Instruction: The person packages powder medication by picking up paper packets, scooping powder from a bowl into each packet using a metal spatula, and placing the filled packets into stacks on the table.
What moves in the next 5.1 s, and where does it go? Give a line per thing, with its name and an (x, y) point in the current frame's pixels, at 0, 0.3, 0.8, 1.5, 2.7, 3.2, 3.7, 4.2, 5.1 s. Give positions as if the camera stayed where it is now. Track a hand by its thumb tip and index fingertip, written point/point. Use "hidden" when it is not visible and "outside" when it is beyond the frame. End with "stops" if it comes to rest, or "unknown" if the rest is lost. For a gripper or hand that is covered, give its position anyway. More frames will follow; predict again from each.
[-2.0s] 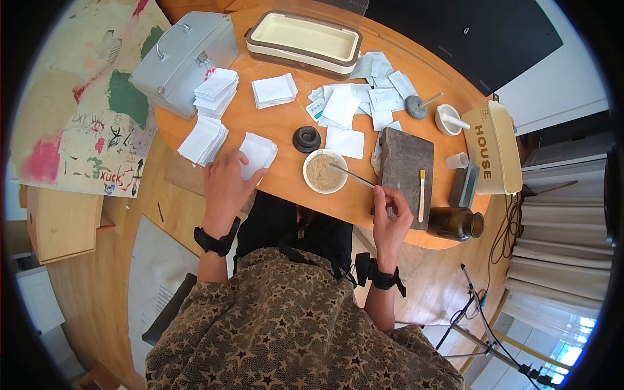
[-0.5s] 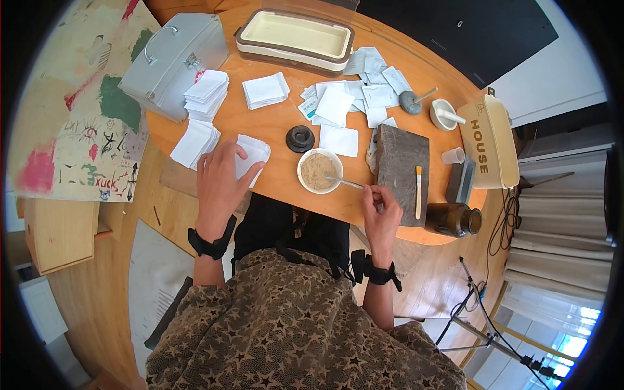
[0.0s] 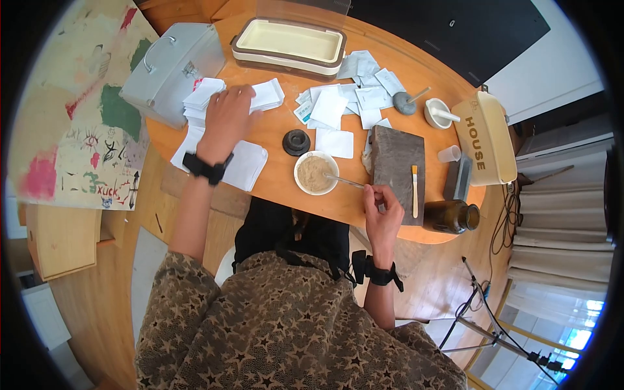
metal spatula: (350, 182) (356, 185) (356, 184) (362, 176) (352, 179) (358, 174) (356, 174) (368, 180) (363, 181)
white paper packet: (266, 94) (270, 93) (270, 88) (313, 162) (312, 166) (265, 149) (243, 165) stops
left hand: (256, 113)/(249, 96) (264, 109)/(258, 90) (263, 107)/(258, 88) (305, 181)/(304, 146) (312, 187)/(303, 151) (269, 170)/(251, 146) (233, 151)/(221, 143) (216, 79)/(218, 79) (222, 105)/(222, 87)
right hand: (367, 187)/(369, 193) (376, 191)/(377, 196) (377, 191)/(377, 196) (390, 190)/(388, 196) (373, 194)/(375, 191) (386, 191)/(387, 192) (384, 190)/(385, 192) (392, 197)/(392, 199) (389, 197)/(389, 199)

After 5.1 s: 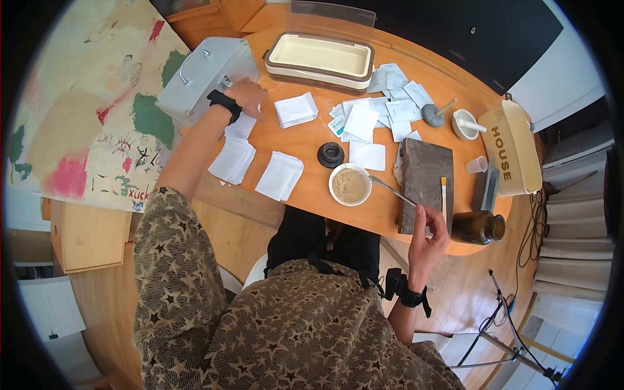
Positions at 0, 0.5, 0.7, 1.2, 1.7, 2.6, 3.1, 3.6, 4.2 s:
metal spatula: (395, 192) (389, 190) (388, 189) (388, 191) (387, 190) (389, 194) (386, 195) stops
stack of white paper packets: (242, 121) (245, 120) (245, 120) (244, 121) (249, 117) (251, 113) (243, 109) stops
left hand: (257, 117)/(257, 100) (219, 136)/(257, 96) (218, 137)/(260, 99) (223, 140)/(263, 101) (230, 134)/(266, 94) (232, 131)/(270, 86) (294, 110)/(292, 92) (304, 122)/(297, 101) (298, 121)/(294, 97)
right hand: (419, 207)/(419, 210) (415, 205)/(415, 208) (414, 204)/(414, 207) (413, 206)/(413, 208) (411, 205)/(412, 207) (414, 208)/(414, 211) (403, 202)/(404, 205) (396, 197)/(399, 203) (398, 196)/(401, 202)

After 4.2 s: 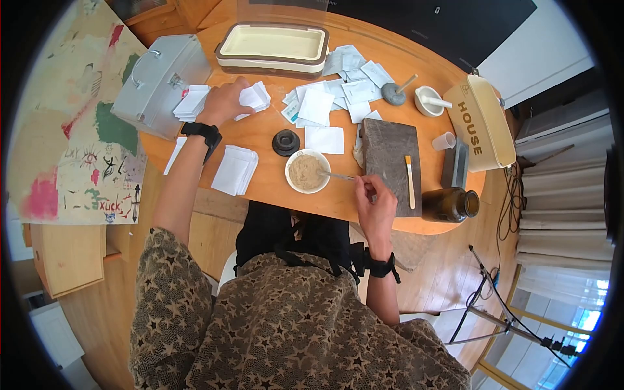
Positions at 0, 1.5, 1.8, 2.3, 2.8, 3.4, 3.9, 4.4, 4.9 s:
metal spatula: (342, 176) (345, 163) (340, 162) (344, 157) (330, 166) (336, 170) (332, 171) (333, 170) (345, 173)
white paper packet: (253, 97) (310, 158) (306, 156) (231, 157) (232, 167) (233, 165) (229, 164) (225, 170) (225, 170)
left hand: (251, 112)/(245, 87) (304, 178)/(304, 137) (307, 177)/(302, 137) (247, 170)/(224, 146) (247, 182)/(227, 167) (250, 184)/(227, 164) (249, 180)/(227, 162) (242, 140)/(227, 120) (247, 114)/(242, 95)
right hand: (358, 179)/(362, 185) (366, 171)/(368, 173) (366, 174)/(368, 171) (373, 167)/(375, 169) (359, 173)/(362, 174) (355, 173)/(359, 176) (349, 173)/(353, 176) (353, 172)/(356, 175) (367, 176)/(369, 180)

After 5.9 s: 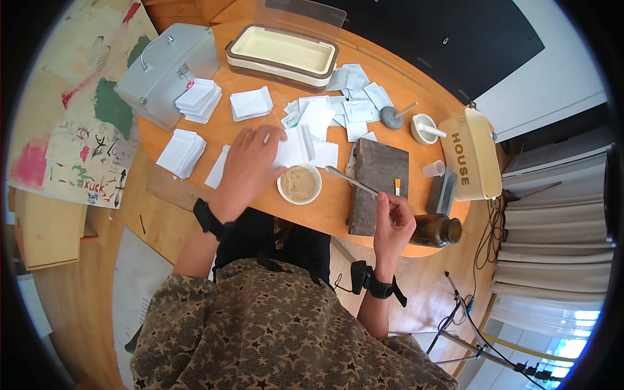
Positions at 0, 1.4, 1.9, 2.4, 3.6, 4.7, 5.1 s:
metal spatula: (353, 181) (348, 184) (348, 183) (348, 182) (339, 185) (330, 186) (327, 188)
white paper packet: (293, 147) (307, 177) (311, 182) (310, 179) (314, 167) (227, 167) (226, 168)
left hand: (278, 166)/(280, 138) (290, 197)/(297, 163) (292, 200)/(302, 167) (292, 195)/(305, 158) (305, 183)/(317, 144) (234, 186)/(217, 159) (237, 189)/(217, 157)
right hand: (379, 195)/(378, 200) (376, 193)/(375, 202) (376, 193)/(374, 199) (374, 191)/(372, 199) (357, 197)/(358, 195) (352, 192)/(354, 196) (346, 193)/(350, 197)

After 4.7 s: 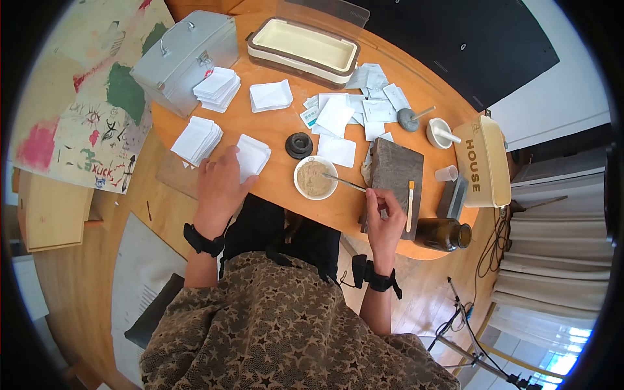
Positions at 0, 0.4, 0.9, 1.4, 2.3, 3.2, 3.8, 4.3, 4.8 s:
metal spatula: (348, 183) (344, 185) (341, 186) (342, 186) (355, 188) (360, 171) stops
white paper packet: (270, 96) (270, 96) (270, 96) (270, 96) (279, 94) (302, 132) (319, 163) (322, 167) (323, 169)
left hand: (250, 178)/(234, 149) (252, 180)/(235, 147) (253, 178)/(235, 142) (262, 163)/(246, 131) (266, 110)/(268, 86) (287, 150)/(296, 114) (301, 182)/(313, 141) (304, 184)/(317, 144) (305, 186)/(320, 146)
right hand: (369, 191)/(371, 195) (363, 192)/(366, 196) (360, 190)/(363, 195) (361, 190)/(364, 195) (376, 194)/(376, 198) (387, 185)/(387, 192) (388, 183)/(385, 188) stops

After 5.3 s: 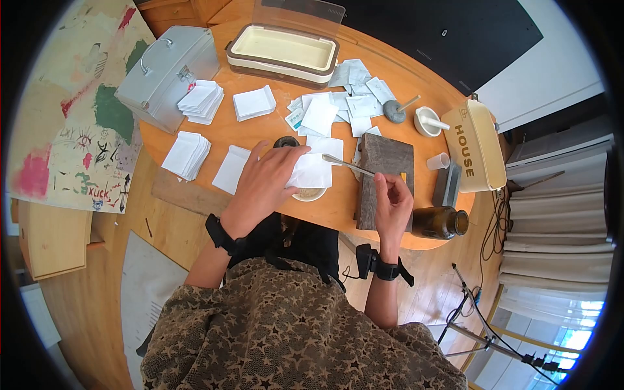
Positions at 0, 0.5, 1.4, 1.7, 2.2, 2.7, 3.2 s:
metal spatula: (350, 167) (349, 171) (347, 179) (346, 180) (343, 175) (348, 179) (322, 188)
white paper packet: (310, 171) (308, 173) (303, 165) (304, 164) (308, 161) (262, 148) (236, 170)
left hand: (293, 188)/(305, 149) (291, 190)/(305, 150) (287, 184)/(299, 141) (288, 184)/(299, 140) (302, 180)/(307, 140) (262, 175)/(249, 133) (238, 191)/(219, 156)

